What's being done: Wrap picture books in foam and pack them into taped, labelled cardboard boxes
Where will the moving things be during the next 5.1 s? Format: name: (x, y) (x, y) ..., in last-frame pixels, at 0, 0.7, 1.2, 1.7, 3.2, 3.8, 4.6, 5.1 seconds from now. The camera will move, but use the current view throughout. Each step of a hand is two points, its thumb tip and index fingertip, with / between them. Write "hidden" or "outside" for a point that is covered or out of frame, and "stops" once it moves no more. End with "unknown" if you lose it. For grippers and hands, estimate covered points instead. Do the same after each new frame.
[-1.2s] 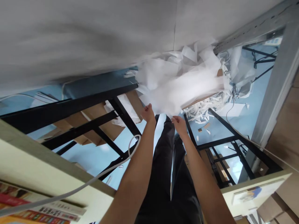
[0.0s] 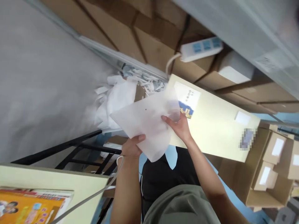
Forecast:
white translucent foam sheet: (147, 121) (202, 127) (224, 130) (215, 130) (209, 124) (214, 122) stops
white picture book with city skyline cover: (187, 101) (187, 101) (187, 101) (187, 101) (187, 101) (187, 101) (186, 102) (200, 119)

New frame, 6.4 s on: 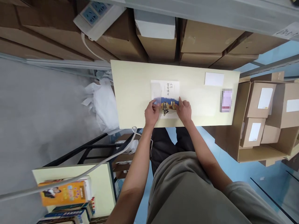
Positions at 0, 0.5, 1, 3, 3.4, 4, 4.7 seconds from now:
white translucent foam sheet: (175, 100) (175, 100) (190, 96) (183, 94) (181, 96) (134, 85) (128, 80)
white picture book with city skyline cover: (166, 99) (166, 98) (185, 93) (182, 93) (181, 96) (134, 85) (128, 80)
left hand: (158, 106)/(156, 101) (161, 105)/(156, 101) (188, 104)/(184, 105) (187, 97)/(183, 94) (170, 102)/(166, 98) (129, 91)/(128, 92) (122, 87)/(121, 81)
right hand: (176, 104)/(178, 97) (178, 104)/(177, 97) (182, 99)/(182, 89) (194, 97)/(189, 98) (192, 101)/(191, 96) (147, 95)/(152, 88) (140, 95)/(146, 88)

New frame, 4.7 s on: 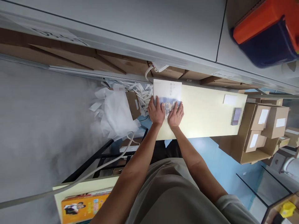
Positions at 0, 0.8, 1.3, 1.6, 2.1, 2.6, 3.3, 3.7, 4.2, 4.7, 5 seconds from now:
white translucent foam sheet: (167, 98) (169, 94) (172, 102) stops
white picture book with city skyline cover: (167, 98) (169, 94) (172, 102) stops
left hand: (162, 103)/(157, 96) (161, 102)/(157, 97) (165, 151)/(165, 148) outside/(129, 223) outside outside outside outside outside outside outside
right hand: (173, 109)/(176, 103) (171, 109)/(174, 100) (170, 149)/(166, 141) (136, 221)/(130, 220) outside outside outside outside outside outside outside

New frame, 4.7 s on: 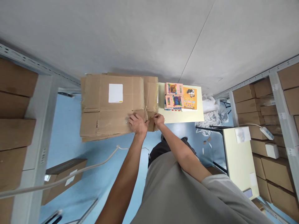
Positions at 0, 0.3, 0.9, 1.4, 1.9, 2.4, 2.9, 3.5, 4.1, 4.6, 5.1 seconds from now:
brown cardboard box with old tape and labels: (151, 101) (152, 101) (165, 104) (204, 102) (260, 154) (280, 170) (275, 169) (278, 175) (284, 176) (290, 178) (285, 177)
left hand: (147, 121)/(138, 116) (147, 121)/(136, 113) (148, 122)/(140, 112) (155, 114)/(148, 108) (240, 131)/(236, 118) (270, 152)/(263, 143) (261, 152)/(259, 146) (261, 154)/(260, 153) (264, 156)/(262, 154) (268, 154)/(265, 151) (267, 161)/(266, 159)
right hand: (152, 117)/(153, 118) (150, 117)/(152, 115) (174, 113)/(174, 112) (222, 133)/(218, 128) (259, 182)/(253, 182) (274, 191)/(271, 187) (272, 183)/(269, 180) (272, 187)/(273, 183) (283, 188)/(274, 190) (281, 196)/(281, 199) (276, 191)/(271, 188)

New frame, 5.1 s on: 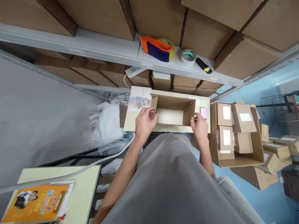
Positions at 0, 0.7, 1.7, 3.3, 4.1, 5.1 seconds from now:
left hand: (156, 114)/(156, 110) (163, 106)/(156, 97) (156, 109)/(155, 104) (158, 101)/(159, 104) (158, 106)/(155, 106) (159, 111)/(154, 112)
right hand: (193, 117)/(192, 116) (179, 111)/(183, 111) (187, 108)/(184, 106) (190, 101)/(187, 104) unknown

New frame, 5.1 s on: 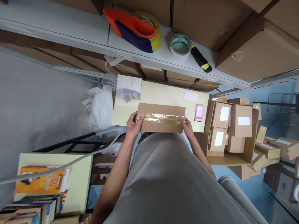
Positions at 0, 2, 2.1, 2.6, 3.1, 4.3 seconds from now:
brown cardboard box with old tape and labels: (161, 118) (163, 112) (163, 113) (161, 110) (159, 112) (140, 124)
orange and blue tape dispenser: (134, 30) (134, 30) (134, 30) (134, 30) (134, 30) (147, 93)
left hand: (144, 114)/(140, 112) (148, 106)/(146, 104) (149, 108)/(146, 105) (147, 107)/(142, 103) (148, 99)/(149, 94) (128, 110)/(134, 108)
right hand: (179, 117)/(177, 115) (177, 114)/(178, 120) (177, 113)/(178, 120) (176, 110)/(180, 110) (172, 107)/(170, 104) (129, 105)/(141, 97)

